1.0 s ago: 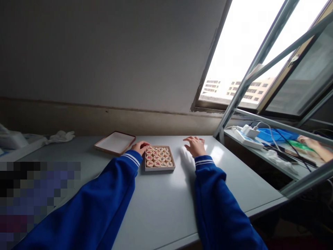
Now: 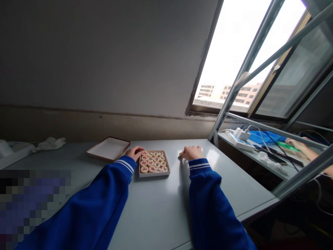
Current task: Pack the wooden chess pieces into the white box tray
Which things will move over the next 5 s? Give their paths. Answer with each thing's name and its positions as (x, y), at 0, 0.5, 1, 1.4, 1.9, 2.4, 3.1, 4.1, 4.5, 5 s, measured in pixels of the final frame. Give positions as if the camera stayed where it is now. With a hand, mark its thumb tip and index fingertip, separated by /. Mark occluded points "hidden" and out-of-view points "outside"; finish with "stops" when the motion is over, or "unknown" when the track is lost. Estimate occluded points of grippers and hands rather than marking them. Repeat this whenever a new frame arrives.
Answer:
round wooden chess piece, red character: (145, 154) (145, 154) (145, 154) (145, 154) (145, 154) (145, 154) (145, 154) (146, 155) (166, 148) hidden
right hand: (182, 154)/(184, 154) (171, 155)/(170, 151) (169, 156)/(165, 153) (157, 162)/(157, 157) (167, 159)/(163, 156) (153, 170)/(151, 166) (175, 154)/(170, 151) (148, 160)/(146, 155) (165, 149)/(165, 146) (175, 150)/(169, 148)

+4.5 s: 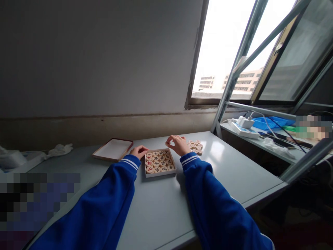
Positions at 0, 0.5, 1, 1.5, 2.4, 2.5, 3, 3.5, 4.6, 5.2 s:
round wooden chess piece, red character: (149, 164) (149, 164) (149, 164) (149, 164) (184, 152) (185, 153) (185, 153) hidden hidden hidden
right hand: (167, 144)/(167, 141) (177, 144)/(171, 143) (151, 158)/(150, 155) (177, 149)/(174, 148) (185, 151)/(182, 151) (181, 150)/(178, 150) (149, 170)/(146, 166) unknown

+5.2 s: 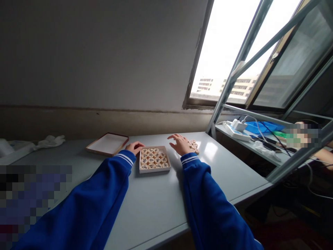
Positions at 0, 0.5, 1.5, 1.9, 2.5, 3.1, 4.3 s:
round wooden chess piece, black character: (164, 160) (164, 160) (164, 160) (163, 160) (164, 161) (175, 153) hidden
round wooden chess piece, black character: (165, 165) (165, 165) (165, 165) (165, 165) (165, 165) (165, 165) (172, 152)
left hand: (142, 147)/(143, 147) (142, 147)/(143, 148) (143, 147)/(143, 148) (142, 147)/(143, 148) (143, 147)/(144, 148) (143, 147)/(144, 148) (141, 147)/(140, 140)
right hand: (171, 145)/(168, 141) (161, 157)/(161, 154) (176, 146)/(175, 145) (162, 163)/(162, 159) (163, 165)/(162, 160) (175, 151)/(176, 150) (170, 154)/(169, 152)

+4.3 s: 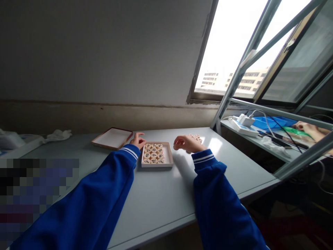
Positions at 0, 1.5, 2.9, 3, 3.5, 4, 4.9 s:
round wooden chess piece, black character: (160, 151) (160, 151) (160, 151) (160, 151) (158, 148) (181, 143) hidden
round wooden chess piece, black character: (160, 156) (160, 156) (160, 156) (160, 156) (160, 156) (160, 156) (178, 144)
left hand: (145, 142)/(144, 135) (145, 142)/(147, 142) stops
right hand: (174, 148)/(173, 146) (162, 149)/(158, 145) (178, 139)/(177, 132) (171, 142)/(168, 136) (161, 154)/(156, 149) (180, 141)/(179, 140) (177, 147)/(177, 143)

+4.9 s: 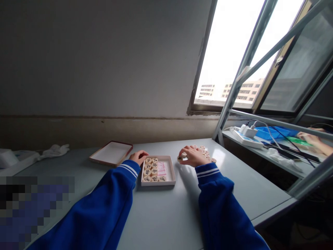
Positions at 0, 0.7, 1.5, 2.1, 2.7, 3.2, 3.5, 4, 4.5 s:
round wooden chess piece, black character: (162, 179) (161, 177) (192, 163) hidden hidden hidden hidden hidden hidden
round wooden chess piece, black character: (154, 179) (154, 179) (154, 179) (153, 177) (188, 164) (197, 167) (210, 170) (208, 164) (206, 162)
right hand: (180, 161)/(179, 156) (166, 182)/(159, 177) (192, 164)/(191, 160) (157, 181)/(152, 177) (188, 168)/(187, 163) (198, 169)/(196, 165) (208, 170)/(211, 168) (206, 164)/(211, 167) (202, 161)/(204, 163)

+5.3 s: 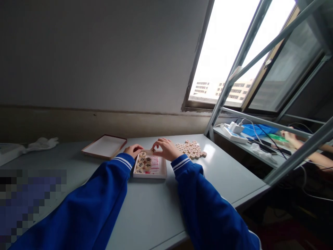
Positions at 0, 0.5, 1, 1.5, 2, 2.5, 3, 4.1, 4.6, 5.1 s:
round wooden chess piece, black character: (148, 160) (148, 160) (148, 160) (148, 160) (173, 150) hidden hidden hidden hidden hidden
round wooden chess piece, black character: (147, 165) (147, 165) (147, 165) (147, 165) (147, 165) (144, 168) (166, 154) hidden hidden hidden
round wooden chess piece, black character: (139, 171) (139, 171) (139, 171) (139, 171) (139, 171) (139, 171) (139, 171) (138, 169) (175, 158) hidden
right hand: (153, 153)/(154, 148) (169, 148)/(167, 142) (154, 161)/(149, 155) (147, 165)/(147, 159) (174, 150)/(171, 148) (148, 173)/(145, 166) (164, 158)/(164, 154) (141, 173)/(137, 170) (176, 159)/(175, 152) (173, 157)/(168, 152)

